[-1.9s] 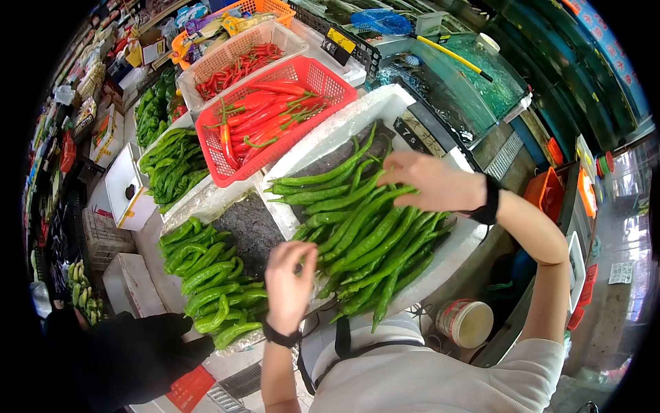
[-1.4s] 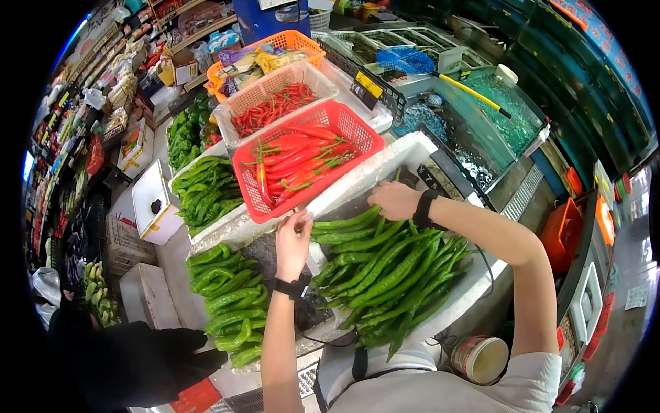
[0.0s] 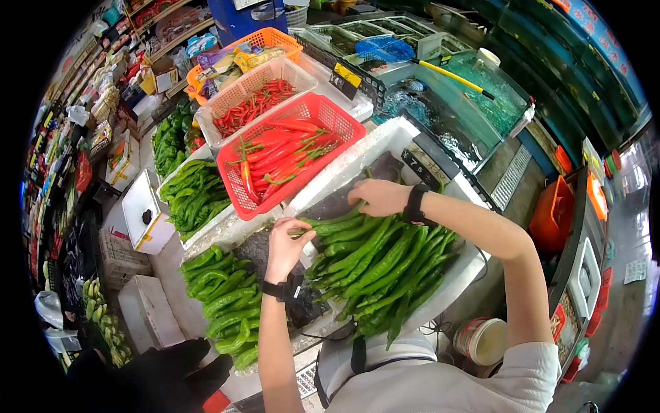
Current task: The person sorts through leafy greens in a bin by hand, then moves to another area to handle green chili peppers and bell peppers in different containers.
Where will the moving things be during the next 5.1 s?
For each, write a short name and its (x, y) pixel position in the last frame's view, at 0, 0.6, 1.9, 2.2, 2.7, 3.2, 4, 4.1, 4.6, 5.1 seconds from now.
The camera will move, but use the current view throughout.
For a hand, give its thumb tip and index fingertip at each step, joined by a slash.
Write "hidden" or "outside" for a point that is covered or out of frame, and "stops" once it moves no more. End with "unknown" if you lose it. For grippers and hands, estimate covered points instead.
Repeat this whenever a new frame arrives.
bunch of long green chili peppers: (332, 226) (335, 216) (380, 261) (382, 270) (397, 268) (397, 268) (397, 268) (397, 268) (397, 268) hidden
left hand: (313, 229)/(309, 218) (321, 227)/(317, 208) (363, 305)/(375, 299) (354, 306)/(366, 299) (364, 326)/(364, 298) (333, 239)/(332, 223) (314, 234)/(315, 227) (303, 241)/(304, 237) (263, 347)/(277, 355) outside
right hand: (360, 210)/(352, 202) (363, 214)/(351, 196) (429, 246)/(415, 228) (423, 261)/(413, 248) (446, 263)/(437, 243) (420, 231)/(405, 211) (394, 229)/(391, 218) (408, 219)/(403, 210) (495, 286)/(491, 283) outside

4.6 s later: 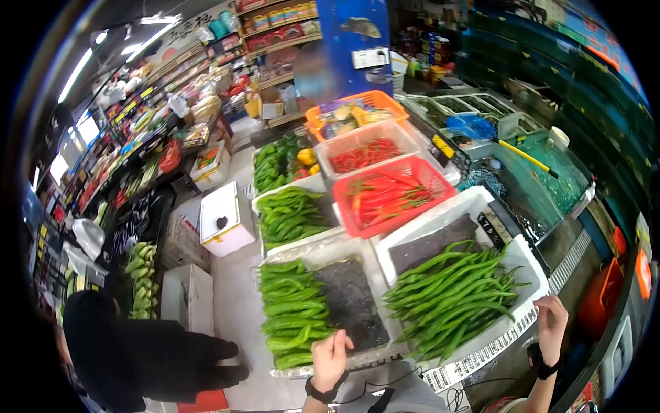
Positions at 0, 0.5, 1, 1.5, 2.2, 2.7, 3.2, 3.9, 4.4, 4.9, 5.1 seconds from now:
long wrinkled green pepper: hidden hidden hidden hidden (277, 190) (277, 190) (277, 190) (277, 190) (277, 190) (280, 187) (271, 171)
left hand: (346, 329)/(353, 341) (205, 396)/(220, 404) (187, 332)/(196, 341) (221, 271)/(226, 279) (208, 175)/(211, 180) (229, 149)/(230, 154) (253, 141)/(255, 143) (270, 167)/(277, 163) (271, 161)/(278, 158) (256, 155)/(259, 155) (257, 152)/(260, 153)
right hand: (540, 311)/(536, 306) (306, 394)/(291, 388) (267, 341)/(261, 333) (291, 354)/(296, 346) (223, 217)/(232, 212) (251, 179)/(258, 177) (258, 173)/(261, 173) (261, 181)/(262, 181) (263, 178)/(264, 180) (274, 187)/(274, 194) (267, 167)/(270, 174)

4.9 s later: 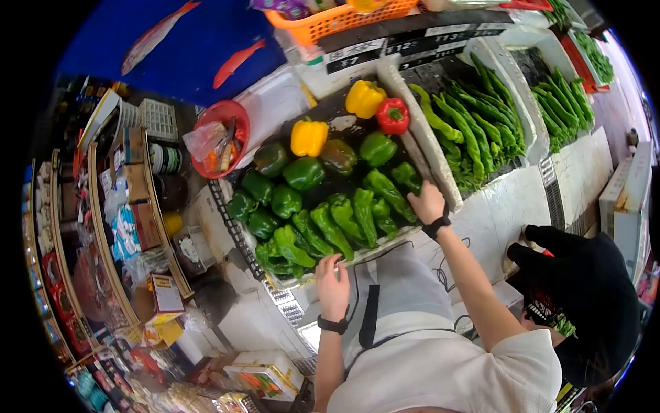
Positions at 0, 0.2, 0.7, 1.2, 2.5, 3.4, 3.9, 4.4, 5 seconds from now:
green bell pepper: (242, 205) (242, 205) (242, 205) (242, 205) (242, 205) (225, 185) (237, 194) (237, 203) (237, 203)
green bell pepper: (263, 223) (263, 223) (263, 223) (263, 223) (248, 220) (197, 204) (197, 204) (201, 210) (129, 239)
long wrinkled green pepper: (408, 180) (398, 193) (306, 233) (305, 242) stops
long wrinkled green pepper: (389, 193) (389, 193) (389, 193) (386, 189) (374, 205) (374, 205) (374, 205) (374, 205) hidden
left hand: (341, 262)/(338, 254) (325, 264)/(324, 257) (283, 278)/(281, 269) (292, 269)/(296, 265) (277, 211)/(255, 216) (235, 190)/(211, 178) (245, 200)/(228, 188) (267, 222)/(241, 217) (248, 244)/(223, 218)
right hand: (413, 191)/(426, 188) (392, 207)/(401, 197) (309, 249)/(321, 238) (403, 203)/(403, 193) (332, 255)/(344, 247) (362, 220)/(365, 216) (365, 216)/(367, 213) (365, 218)/(366, 215) (266, 227)/(267, 204)

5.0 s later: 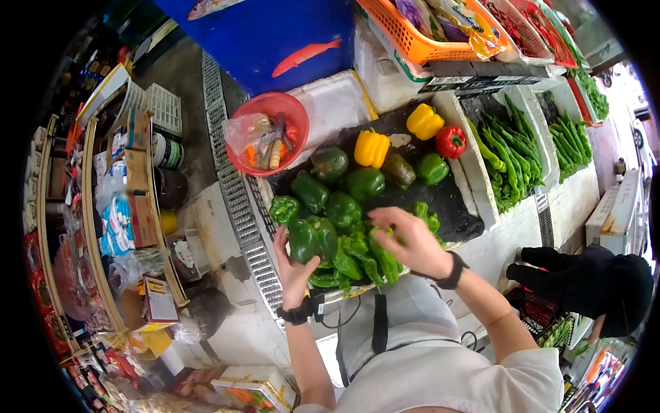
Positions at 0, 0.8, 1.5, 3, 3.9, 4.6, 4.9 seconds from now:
green bell pepper: (364, 184) (364, 184) (364, 184) (364, 184) (364, 184) (358, 192) (359, 200)
green bell pepper: (311, 241) (290, 236) (285, 231) hidden hidden hidden (304, 236)
left hand: (320, 255)/(283, 225) (316, 241)/(295, 222) (305, 238)/(281, 220) (302, 208)/(296, 200) (315, 192)/(301, 181) (328, 209)/(320, 197) (347, 215)/(342, 198)
right hand: (376, 235)/(374, 211) (319, 195)/(320, 181) (299, 191)/(314, 165) (338, 197)/(334, 199) (343, 170)/(327, 152) (368, 193)/(359, 180) (373, 204)/(364, 190)

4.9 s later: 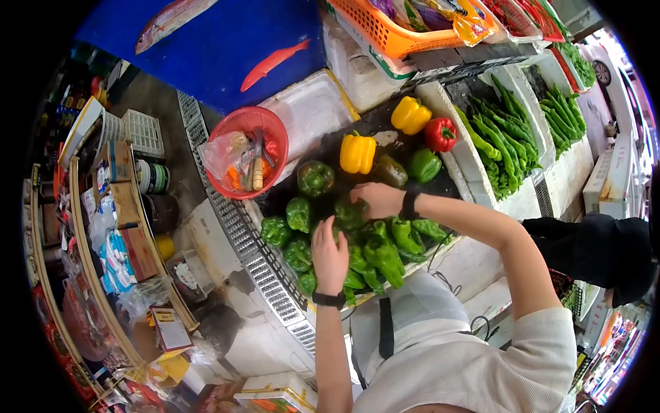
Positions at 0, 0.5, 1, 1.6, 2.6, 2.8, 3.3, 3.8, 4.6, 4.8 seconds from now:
red bell pepper: (440, 134) (440, 134) (440, 134) (440, 134) (440, 134) (440, 134) (440, 134) (440, 134) (438, 140) (429, 150)
bright green bell pepper: (424, 165) (424, 165) (424, 165) (424, 165) (424, 165) (424, 165) (424, 165) (418, 168) (427, 171) (442, 174)
brownish green bell pepper: (390, 171) (390, 171) (390, 171) (390, 171) (380, 178) (376, 179) (394, 191) stops
dark olive bell pepper: (316, 179) (311, 179) (320, 186) (336, 187) stops
green bell pepper: (351, 212) (364, 214) stops
left hand: (341, 232)/(332, 215) (350, 218)/(351, 207) (355, 221)/(354, 211) (346, 237)/(347, 228) (380, 181)/(374, 165) (387, 186)/(381, 170) (389, 200)/(387, 189) (391, 211)/(386, 197) (357, 163)/(348, 154) (358, 157)/(353, 151)
right hand: (366, 214)/(355, 200) (323, 196)/(295, 165) (327, 197)/(310, 163) (345, 140)/(355, 132) (389, 187)/(384, 155) (390, 185)/(381, 155) (413, 197)/(407, 185) (431, 167)/(414, 149) (432, 187)/(436, 154) (445, 190)/(454, 160)

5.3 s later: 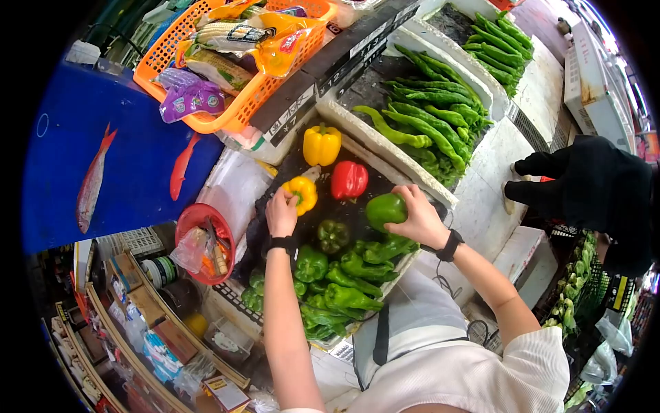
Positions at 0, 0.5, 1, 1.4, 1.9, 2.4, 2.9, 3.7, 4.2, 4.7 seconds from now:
yellow bell pepper: (300, 194) (294, 184) (294, 184) (296, 185) (306, 200) (306, 200) (306, 200) (306, 200) (299, 211) (295, 211)
red bell pepper: (349, 180) (349, 180) (349, 180) (349, 180) (334, 190) (352, 210) (345, 211) stops
bright green bell pepper: (386, 212) (304, 226) (293, 232) stops
left hand: (296, 193)/(291, 192) (241, 234)/(236, 221) (260, 283)/(253, 273) (272, 290)/(268, 278) (281, 288)/(280, 278) (287, 294)/(286, 283) (299, 277)/(299, 267) (287, 281)/(287, 270) (281, 292)/(282, 282) (285, 294)/(285, 285)
right hand: (390, 223)/(394, 189) (312, 235)/(291, 208) (280, 211)/(271, 198) (310, 196)/(280, 181) (344, 196)/(315, 179) (349, 214)/(352, 189) (355, 221)/(344, 195) (330, 169)/(322, 149) (311, 194)/(304, 188) (309, 193)/(299, 191)

